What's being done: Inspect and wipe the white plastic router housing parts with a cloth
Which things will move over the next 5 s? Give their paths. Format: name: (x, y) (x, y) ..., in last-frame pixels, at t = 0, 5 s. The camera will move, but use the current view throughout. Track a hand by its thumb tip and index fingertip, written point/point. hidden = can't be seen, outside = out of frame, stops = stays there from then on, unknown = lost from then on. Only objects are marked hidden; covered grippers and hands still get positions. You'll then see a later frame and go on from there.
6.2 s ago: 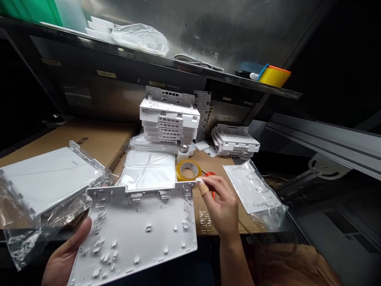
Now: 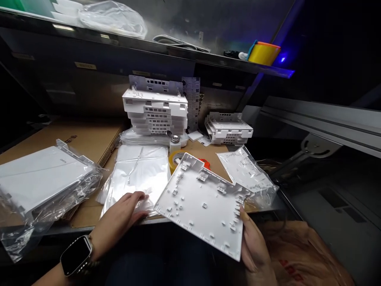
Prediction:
white plastic router housing panel: (204, 205) (39, 173)
clear plastic bag: (138, 176) (40, 185)
right hand: (236, 205)/(227, 199) (216, 200)/(216, 184)

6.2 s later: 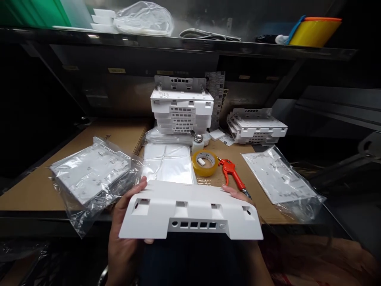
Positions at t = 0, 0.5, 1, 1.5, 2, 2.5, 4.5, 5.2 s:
white plastic router housing panel: (192, 208) (196, 207) (186, 196) (186, 200) (188, 200) (194, 202) (186, 204) (176, 197)
left hand: (157, 226)/(140, 186) (131, 213)/(153, 197) (126, 233)/(143, 202) (118, 243)/(142, 205) (172, 205)/(143, 173) (147, 193)/(148, 180) (161, 210)/(163, 207) (149, 211)/(150, 211)
right hand: (231, 208)/(231, 196) (244, 219)/(244, 209) (250, 216)/(234, 201) (251, 219)/(237, 204) (239, 219)/(230, 205) (242, 220)/(235, 207) (239, 211)/(232, 197) (227, 187)/(221, 179)

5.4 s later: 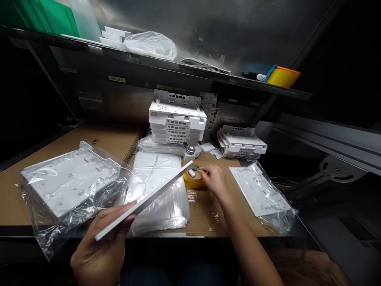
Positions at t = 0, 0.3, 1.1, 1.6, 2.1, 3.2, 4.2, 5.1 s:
white plastic router housing panel: (148, 199) (153, 204) (151, 197) (152, 199) (154, 200) (147, 204) (170, 201) (168, 194)
small white wiping cloth: (192, 172) (190, 171) (191, 146) (155, 186) (175, 165) (203, 169) (216, 189) (206, 190)
left hand: (138, 217)/(136, 213) (146, 223)/(151, 205) (148, 213)/(149, 197) (148, 216)/(150, 200) (152, 216)/(155, 198) (134, 219)/(139, 209) (136, 209)/(137, 207) (145, 196)/(163, 193)
right hand: (200, 171)/(199, 171) (189, 171)/(193, 171) (191, 149)/(190, 149) (158, 194)/(151, 193) (178, 167)/(174, 169) (207, 172)/(203, 169) (218, 192)/(216, 186) (205, 198)/(208, 190)

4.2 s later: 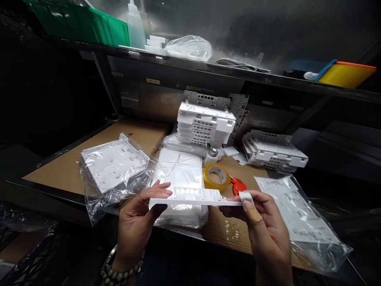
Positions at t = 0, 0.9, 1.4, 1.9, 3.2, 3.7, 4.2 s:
white plastic router housing panel: (195, 199) (193, 192) (196, 186) hidden (163, 196) (164, 207) (180, 221)
small white wiping cloth: (246, 197) (236, 195) (187, 214) (202, 196) (233, 205) (238, 200) (234, 182)
left hand: (165, 200)/(165, 198) (172, 189)/(187, 190) (181, 192)/(194, 181) unknown
right hand: (247, 201)/(244, 193) (232, 204)/(237, 196) (189, 218)/(188, 216) (206, 204)/(204, 200) (240, 209)/(237, 202) (241, 202)/(238, 197) (241, 187)/(238, 181)

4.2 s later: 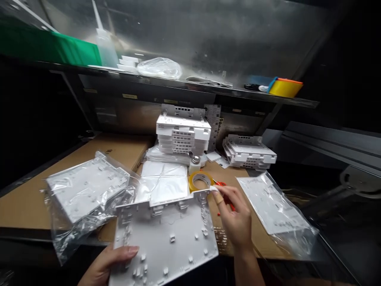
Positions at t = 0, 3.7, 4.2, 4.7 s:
white plastic router housing panel: (166, 238) (159, 271) (239, 234) (240, 239)
small white wiping cloth: (213, 188) (198, 183) stops
clear plastic bag: (164, 183) (164, 183) (164, 183) (170, 211)
left hand: (143, 259)/(143, 224) (131, 262)/(142, 248) (166, 233)/(165, 224) (161, 209)/(156, 205)
right hand: (219, 192)/(216, 187) (221, 228)/(208, 224) (285, 248)/(264, 234) (277, 247)/(257, 235)

